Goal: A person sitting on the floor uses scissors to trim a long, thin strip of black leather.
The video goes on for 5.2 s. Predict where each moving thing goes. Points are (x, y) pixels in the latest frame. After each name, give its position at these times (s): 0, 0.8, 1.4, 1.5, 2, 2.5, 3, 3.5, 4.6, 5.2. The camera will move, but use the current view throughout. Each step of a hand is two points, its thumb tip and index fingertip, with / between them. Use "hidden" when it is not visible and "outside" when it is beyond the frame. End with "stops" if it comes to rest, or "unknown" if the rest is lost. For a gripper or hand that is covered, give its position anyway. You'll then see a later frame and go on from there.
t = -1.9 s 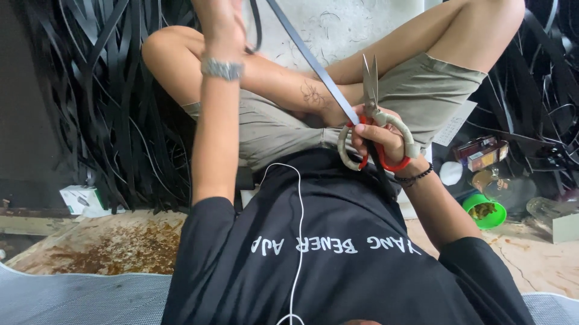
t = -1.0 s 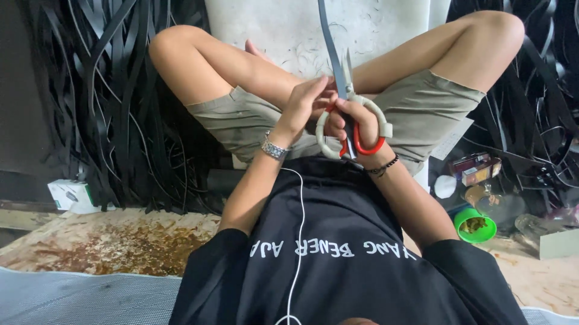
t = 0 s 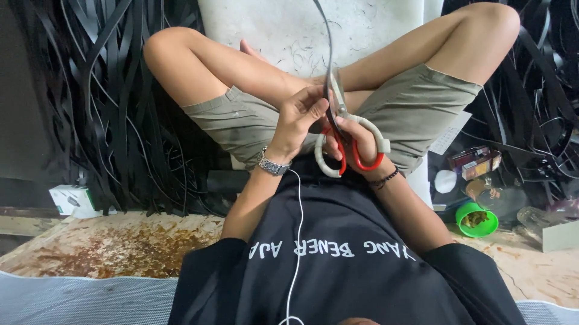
scissors with red and white handles: (345, 122) (349, 136) (340, 140) (340, 139) (340, 138) (340, 138) (339, 136) (347, 136) (338, 137) (367, 121)
long thin black leather strip: (328, 79) (293, 74) (284, 72) (283, 72) (285, 73) (282, 73) (287, 77) (301, 77) (298, 78) (277, 77)
left hand: (329, 101)/(333, 91) (309, 105)/(289, 66) (305, 105)/(278, 65) (304, 104)/(277, 66) (306, 107)/(279, 69) (305, 107)/(278, 68) (309, 112)/(282, 73) (319, 121)/(299, 80) (313, 107)/(295, 72) (309, 99)/(306, 94)
right hand: (345, 112)/(337, 143) (331, 130)/(337, 117) (328, 139)/(336, 130) (331, 137)/(339, 133) (330, 134)/(339, 129) (332, 135)/(340, 133) (334, 134)/(342, 131) (341, 131)/(348, 131) (339, 131)/(338, 125) (347, 117)/(351, 136)

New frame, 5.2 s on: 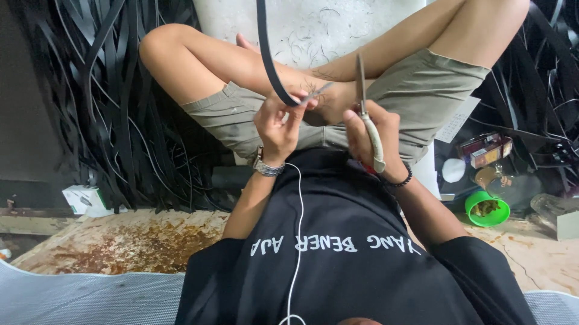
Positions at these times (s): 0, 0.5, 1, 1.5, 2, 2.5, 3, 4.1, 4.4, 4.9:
scissors with red and white handles: (365, 117) (351, 108) (346, 92) (346, 66) (341, 72) (349, 73) stops
long thin black leather strip: (272, 77) (305, 90) (310, 89) (301, 78) (311, 72) (295, 82) (312, 85) (316, 134) (384, 101) (401, 95)
left hand: (305, 97)/(303, 93) (325, 116)/(332, 118) (329, 130)/(326, 116) (318, 104)/(315, 100) (321, 105)/(316, 100) (292, 85)/(308, 70) (317, 113)/(319, 120) (278, 83)/(301, 80) (319, 108)/(326, 108) (312, 103)/(306, 126)
right hand: (345, 114)/(350, 133) (340, 103)/(339, 125) (329, 96)/(332, 96) (356, 70)/(363, 62) (343, 70)/(349, 71) (318, 111)/(311, 113) (315, 103)/(315, 97) (327, 140)/(328, 140) (327, 127)/(322, 81) (318, 96)/(302, 73)

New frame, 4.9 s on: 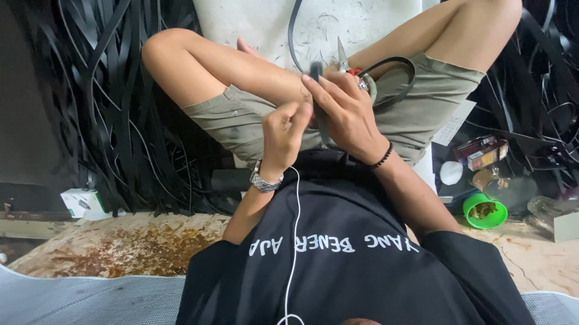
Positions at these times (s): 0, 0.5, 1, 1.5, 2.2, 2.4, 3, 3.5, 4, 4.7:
scissors with red and white handles: (346, 70) (346, 70) (343, 73) (357, 89) (334, 136) (334, 135) (336, 133) (336, 132) (340, 132) (338, 137)
long thin black leather strip: (398, 95) (329, 84) (272, 57) (283, 62) (266, 66) (263, 66) (264, 66) (274, 66) (276, 69) (269, 70)
left hand: (309, 104)/(304, 127) (268, 86)/(275, 83) (291, 93)/(293, 91) (312, 104)/(299, 73) (303, 111)/(279, 72) (300, 109)/(276, 72) (302, 111)/(278, 74) (308, 115)/(288, 78) (302, 107)/(286, 72) (301, 108)/(274, 71)
right hand: (315, 97)/(299, 74) (350, 105)/(345, 100) (340, 100)/(350, 86) (348, 115)/(349, 80) (315, 146)/(326, 119) (317, 146)/(328, 119) (321, 142)/(335, 123) (322, 138)/(336, 123) (324, 131)/(329, 129) (330, 138)/(336, 128)

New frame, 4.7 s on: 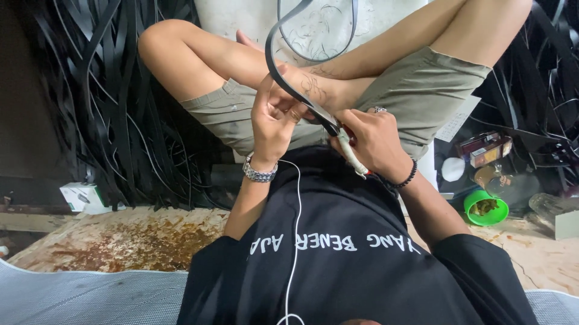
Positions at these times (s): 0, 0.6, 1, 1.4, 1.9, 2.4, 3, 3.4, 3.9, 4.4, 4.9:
scissors with red and white handles: (341, 134) (341, 135) (340, 132) (347, 131) (343, 134) (340, 133) (340, 130) (341, 129) (353, 122) (357, 121) (341, 130)
long thin black leather strip: (271, 65) (270, 67) (287, 68) (285, 69) (282, 71) (277, 71) (284, 71) (285, 73) (296, 75) (281, 75) (278, 75)
left hand: (303, 104)/(277, 67) (304, 107)/(278, 67) (314, 115)/(293, 73) (315, 114)/(293, 72) (294, 98)/(281, 65) (301, 96)/(285, 66) (306, 104)/(288, 72) (310, 107)/(290, 74) (319, 112)/(300, 78) (292, 90)/(283, 63) (299, 97)/(281, 71)
right hand: (333, 135)/(339, 125) (338, 133)/(343, 131) (343, 127)/(346, 129) (340, 127)/(345, 124) (329, 135)/(338, 135) (334, 139)/(336, 126) (339, 131)/(345, 131) (346, 126)/(351, 131) (338, 120)/(345, 126) (342, 127)/(350, 141) (331, 134)/(343, 127)

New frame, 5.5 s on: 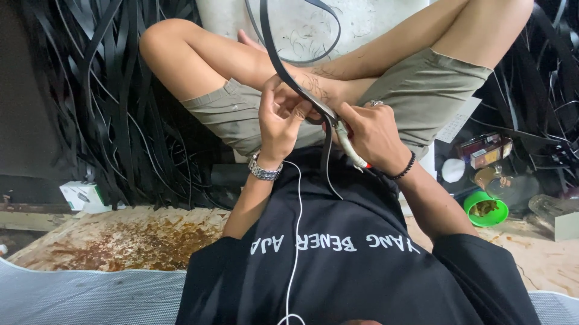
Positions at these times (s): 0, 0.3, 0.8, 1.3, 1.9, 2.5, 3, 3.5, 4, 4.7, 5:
scissors with red and white handles: (339, 126) (348, 123) (363, 125) (366, 133) (346, 128) (343, 126) (354, 116) (358, 126) (379, 118) (344, 134) (345, 131)
long thin black leather strip: (282, 74) (280, 75) (310, 72) (284, 76) (288, 76) (289, 77) (284, 78) (302, 80) (281, 81) (286, 80) (287, 80)
left hand: (307, 101)/(286, 71) (305, 101)/(283, 71) (305, 83)/(298, 55) (294, 87)/(282, 65) (309, 100)/(295, 78) (310, 102)/(295, 79) (304, 98)/(290, 77) (321, 107)/(316, 91) (290, 89)/(282, 72) (306, 100)/(298, 84) (308, 101)/(296, 80)
right hand: (334, 123)/(346, 125) (332, 121)/(349, 123) (358, 126)/(362, 121) (352, 137)/(361, 124) (345, 126)/(354, 128) (346, 124)/(354, 126) (338, 117)/(348, 118) (341, 129)/(348, 126) (361, 126)/(364, 132) (340, 136)/(346, 129) (339, 134)/(351, 130)

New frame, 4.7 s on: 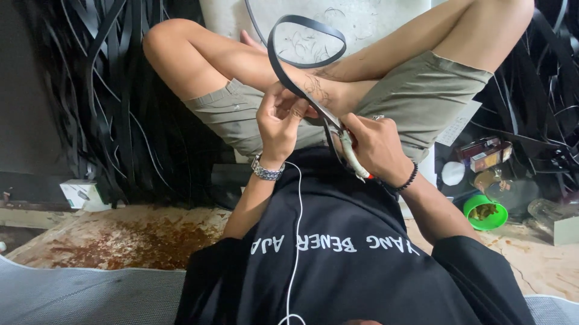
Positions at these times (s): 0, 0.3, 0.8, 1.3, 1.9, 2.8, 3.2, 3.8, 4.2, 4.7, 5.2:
scissors with red and white handles: (343, 134) (343, 131) (344, 130) (354, 125) (356, 134) (345, 129) (346, 129) (356, 121) (356, 131) (347, 126) (346, 125)
long thin black leather strip: (285, 79) (286, 80) (295, 80) (304, 82) (279, 71) (289, 75) (296, 76) (300, 78) (294, 74) (290, 72) (293, 75)
left hand: (305, 100)/(297, 83) (306, 101)/(295, 80) (316, 106)/(303, 77) (321, 112)/(310, 82) (296, 89)/(281, 60) (309, 99)/(294, 69) (314, 103)/(298, 72) (320, 108)/(303, 74) (300, 86)/(288, 57) (309, 92)/(293, 67) (313, 101)/(299, 74)
right hand: (338, 136)/(345, 129) (337, 134)/(349, 130) (341, 131)/(349, 127) (338, 128)/(350, 132) (349, 136)/(355, 129) (340, 127)/(347, 122) (343, 129)/(348, 122) (342, 124)/(356, 130) (335, 137)/(351, 140) (347, 129)/(349, 121) (347, 123)/(353, 127)

